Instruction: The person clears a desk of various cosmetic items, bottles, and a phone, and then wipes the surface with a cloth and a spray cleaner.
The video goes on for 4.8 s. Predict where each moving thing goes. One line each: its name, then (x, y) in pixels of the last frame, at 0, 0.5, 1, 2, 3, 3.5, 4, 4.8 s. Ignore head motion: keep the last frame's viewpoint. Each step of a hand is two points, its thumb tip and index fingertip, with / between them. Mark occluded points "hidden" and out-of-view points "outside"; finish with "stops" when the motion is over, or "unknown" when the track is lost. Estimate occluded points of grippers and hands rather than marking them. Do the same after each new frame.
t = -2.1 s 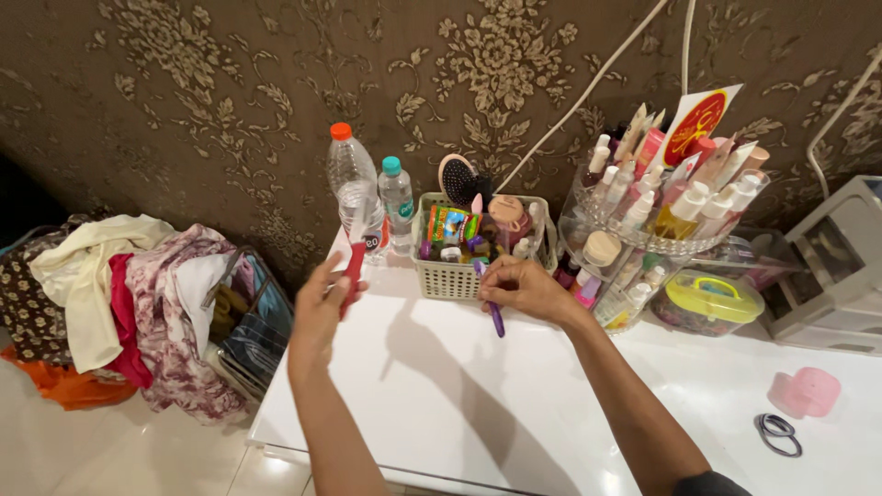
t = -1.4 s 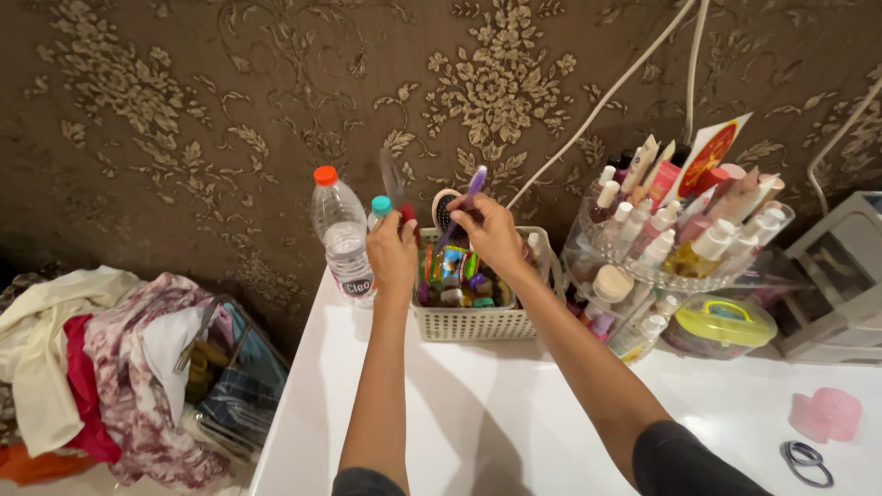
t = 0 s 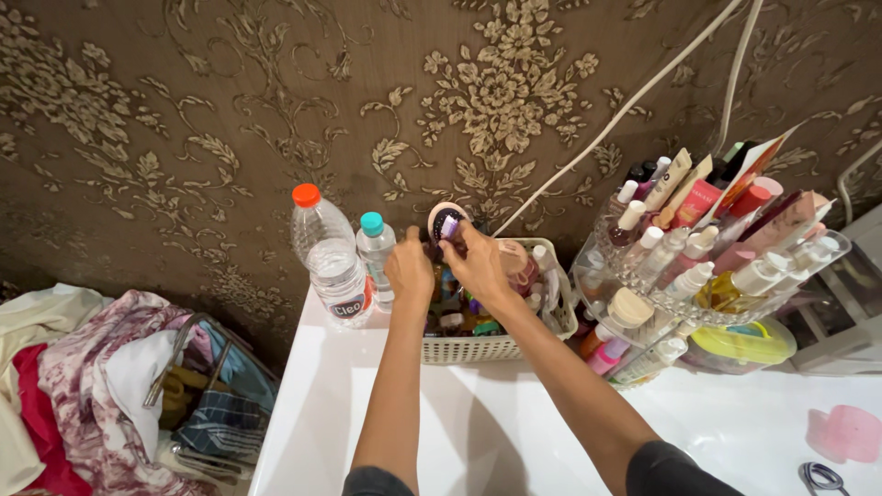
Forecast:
red-handled knife: hidden hidden (398, 196) (432, 213) (431, 227) stops
purple pen: (448, 230) (449, 227) hidden hidden hidden (439, 250) stops
small pink cup: (853, 433) (853, 433) (853, 433) (853, 433) (853, 433) (853, 433) (853, 433) (845, 398)
dark hair ties: (825, 478) (825, 478) (825, 478) (825, 478) (825, 478) (825, 478) (825, 478) (807, 452)
left hand: (420, 246)/(417, 236) (413, 224)/(403, 227) (360, 200)/(353, 206) (386, 251)/(391, 241) (434, 245)/(431, 226) (589, 305)/(583, 314) (786, 405)/(771, 411) (798, 453)/(802, 444)
right hand: (443, 242)/(454, 232) (445, 236)/(456, 225) (458, 207)/(454, 195) (444, 191)/(440, 167) (456, 231)/(448, 215) (572, 319)/(578, 311) (765, 409)/(761, 395) outside/(869, 394)

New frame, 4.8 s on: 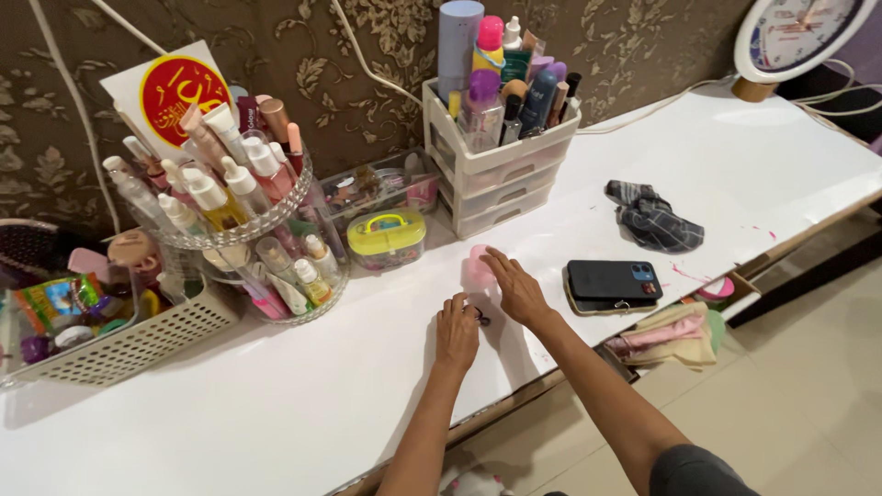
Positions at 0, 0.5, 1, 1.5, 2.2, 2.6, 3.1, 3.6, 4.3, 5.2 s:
small pink cup: (481, 266) (468, 272) (465, 283) (424, 305) (272, 379) (202, 408) (68, 481) outside outside hidden
dark hair ties: (480, 317) (452, 326) (437, 339) (390, 353) (222, 412) (152, 470) outside outside outside hidden
left hand: (473, 321)/(474, 313) (459, 340)/(454, 330) (439, 348)/(435, 345) (389, 357)/(386, 356) (231, 410)/(222, 418) (140, 475)/(127, 477) outside outside outside unknown
right hand: (510, 285)/(483, 256) (476, 289)/(470, 261) (462, 299)/(469, 270) (415, 322)/(429, 288) (260, 404)/(272, 358) (197, 435)/(194, 387) outside/(47, 458) outside outside unknown

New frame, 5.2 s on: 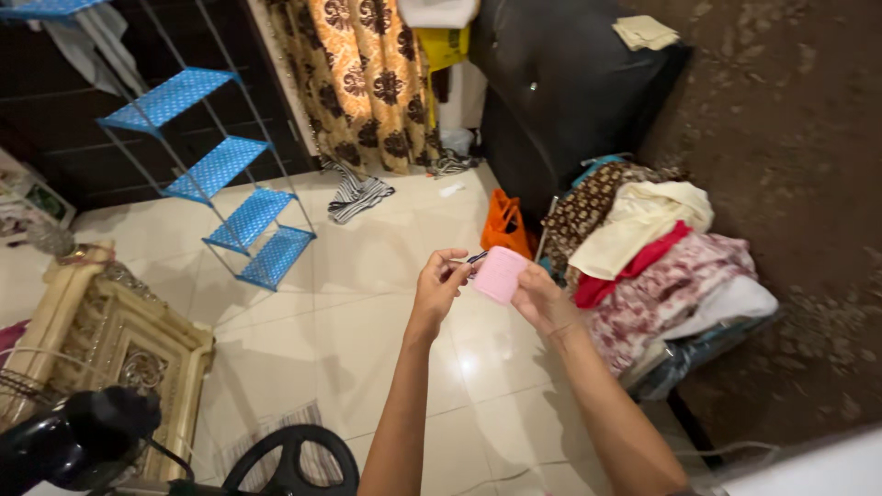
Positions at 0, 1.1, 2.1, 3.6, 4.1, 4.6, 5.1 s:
small pink cup: (500, 274) (356, 166) (192, 115) (187, 98) (187, 83) (179, 79) (84, 66)
dark hair ties: (471, 259) (375, 159) (269, 98) (274, 47) (283, 42) (210, 43) (122, 44)
blue polka-dot shelf rack: (214, 165) (214, 165) (214, 165) (219, 88) (218, 62) (192, 32) (139, 1)
left hand: (466, 267)/(464, 256) (368, 172)/(349, 160) (206, 116)/(178, 109) (198, 100)/(177, 95) (197, 86)/(178, 79) (185, 84)/(173, 74) (89, 71)/(78, 61)
right hand: (522, 275)/(495, 255) (381, 154)/(372, 150) (273, 96)/(269, 93) (265, 52)/(268, 41) (276, 48)/(280, 38) (235, 77)/(235, 74) (116, 79)/(112, 80)

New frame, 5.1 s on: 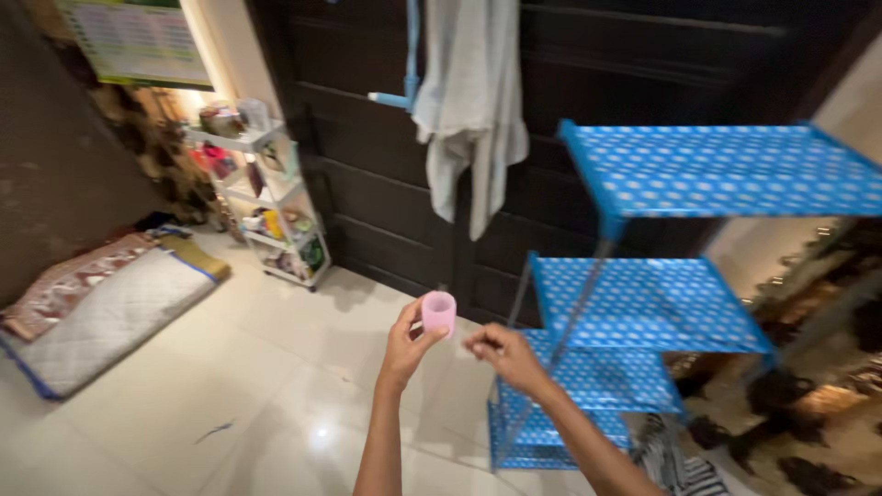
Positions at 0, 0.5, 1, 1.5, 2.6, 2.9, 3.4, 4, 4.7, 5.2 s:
small pink cup: (438, 313) (306, 275) (315, 246) (299, 202) (181, 90) (198, 74) (220, 77) (224, 74) (206, 72) (206, 72)
dark hair ties: (510, 291) (365, 270) hidden hidden hidden hidden hidden hidden (290, 148) (325, 131)
left hand: (444, 329)/(432, 298) (352, 291)/(333, 265) (342, 284)/(326, 263) (329, 256)/(309, 238) (248, 197)/(244, 187) (252, 184)/(247, 175) (262, 169)/(259, 164) (268, 157)/(268, 151) (287, 148)/(290, 148) (320, 138)/(326, 140)
right hand: (473, 350)/(466, 347) (371, 273)/(362, 264) (351, 266)/(339, 258) (335, 231)/(331, 228) (251, 141)/(249, 137) (254, 123)/(254, 120) (264, 124)/(263, 121) (277, 127)/(271, 120) (294, 147)/(295, 146) (327, 124)/(326, 122)

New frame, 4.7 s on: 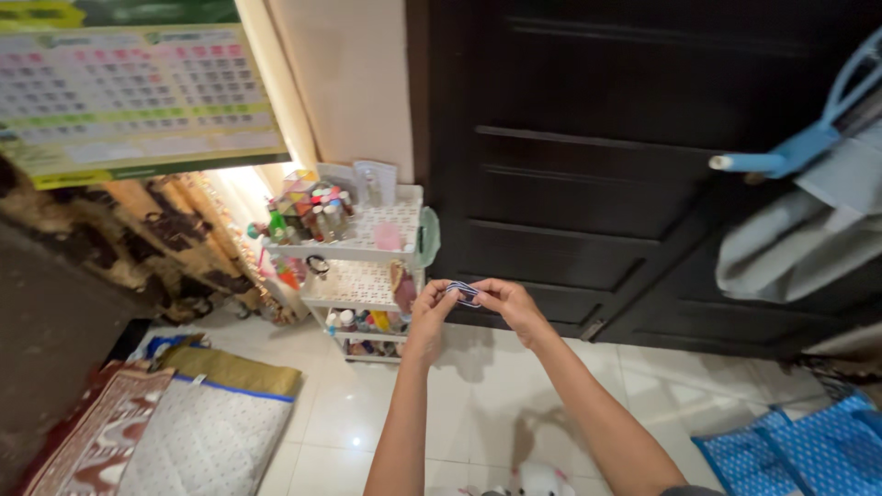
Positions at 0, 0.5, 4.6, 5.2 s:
dark hair ties: (463, 292) (597, 291) hidden hidden
left hand: (455, 293)/(455, 287) (573, 297)/(575, 295) unknown
right hand: (478, 295)/(471, 288) (621, 290)/(601, 277) unknown

